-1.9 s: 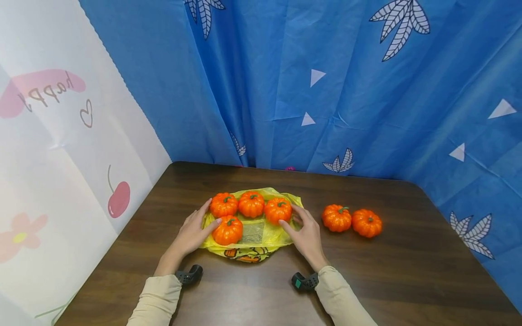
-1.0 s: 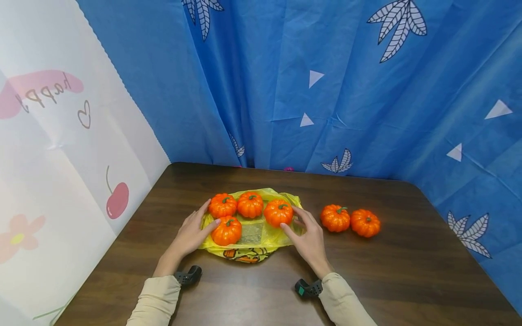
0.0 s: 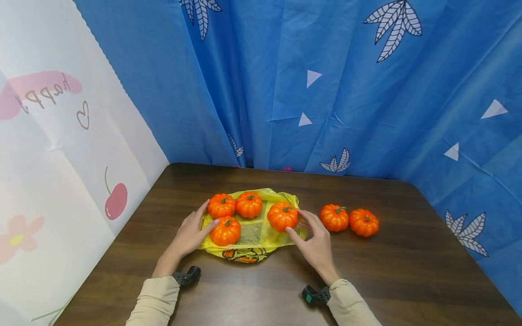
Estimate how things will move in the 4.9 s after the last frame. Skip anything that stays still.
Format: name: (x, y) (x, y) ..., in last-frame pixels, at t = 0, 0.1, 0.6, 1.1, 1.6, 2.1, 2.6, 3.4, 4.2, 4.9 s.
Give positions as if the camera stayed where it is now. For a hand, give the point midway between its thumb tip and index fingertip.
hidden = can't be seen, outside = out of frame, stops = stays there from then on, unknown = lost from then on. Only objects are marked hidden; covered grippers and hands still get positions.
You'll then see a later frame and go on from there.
small orange pumpkin: (283, 216) (284, 217) (290, 215) (297, 215) (304, 214) (314, 214) (324, 215) (341, 214) (359, 213) (372, 212)
right hand: (292, 221) (292, 221) (299, 220) (307, 220) (316, 219) (325, 219) (336, 220) (354, 220) (374, 221) (385, 221)

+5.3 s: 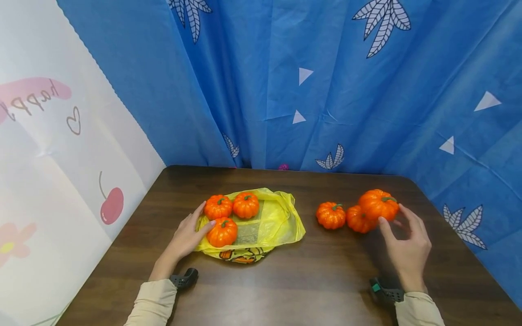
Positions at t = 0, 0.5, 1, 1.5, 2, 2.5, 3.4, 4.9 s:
small orange pumpkin: (378, 206) (387, 206) (392, 210) (393, 214) (392, 218) (391, 223) (389, 225) (389, 227)
right hand: (393, 214) (401, 214) (406, 215) (407, 219) (406, 223) (407, 227) (406, 229) (405, 215)

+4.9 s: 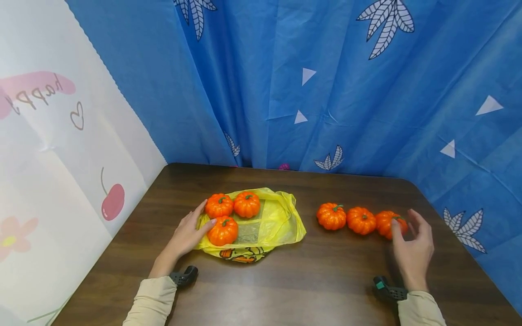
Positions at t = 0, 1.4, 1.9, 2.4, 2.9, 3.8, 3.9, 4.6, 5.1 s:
right hand: (406, 216) (357, 202) (336, 201) (313, 203) (293, 207) (261, 218) (258, 219) (240, 229) (232, 233)

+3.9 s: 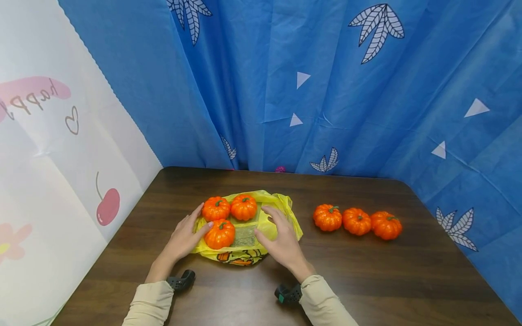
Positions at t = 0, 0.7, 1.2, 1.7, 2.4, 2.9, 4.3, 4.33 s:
right hand: (256, 221) (237, 231) (230, 235) (227, 237) (226, 236) (227, 237) (234, 237) (234, 237)

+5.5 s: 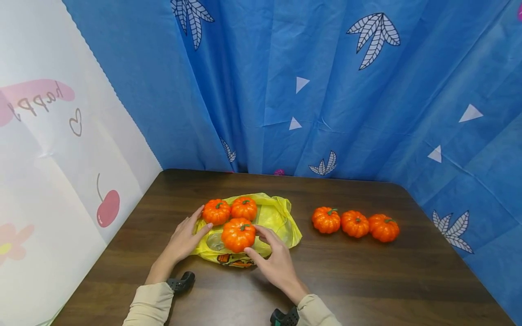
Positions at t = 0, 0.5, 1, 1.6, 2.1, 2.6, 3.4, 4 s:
small orange pumpkin: (238, 235) (249, 234) (259, 235) (274, 236) (286, 236) (296, 235) (311, 235) (320, 239)
right hand: (246, 240) (257, 240) (268, 241) (284, 242) (297, 242) (307, 242) (323, 243) (332, 246)

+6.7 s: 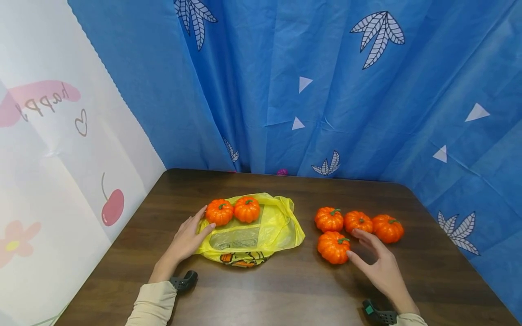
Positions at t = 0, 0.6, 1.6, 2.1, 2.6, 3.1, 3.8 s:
right hand: (351, 244) (350, 237) (322, 222) (306, 220) (292, 217) (282, 214) (271, 211)

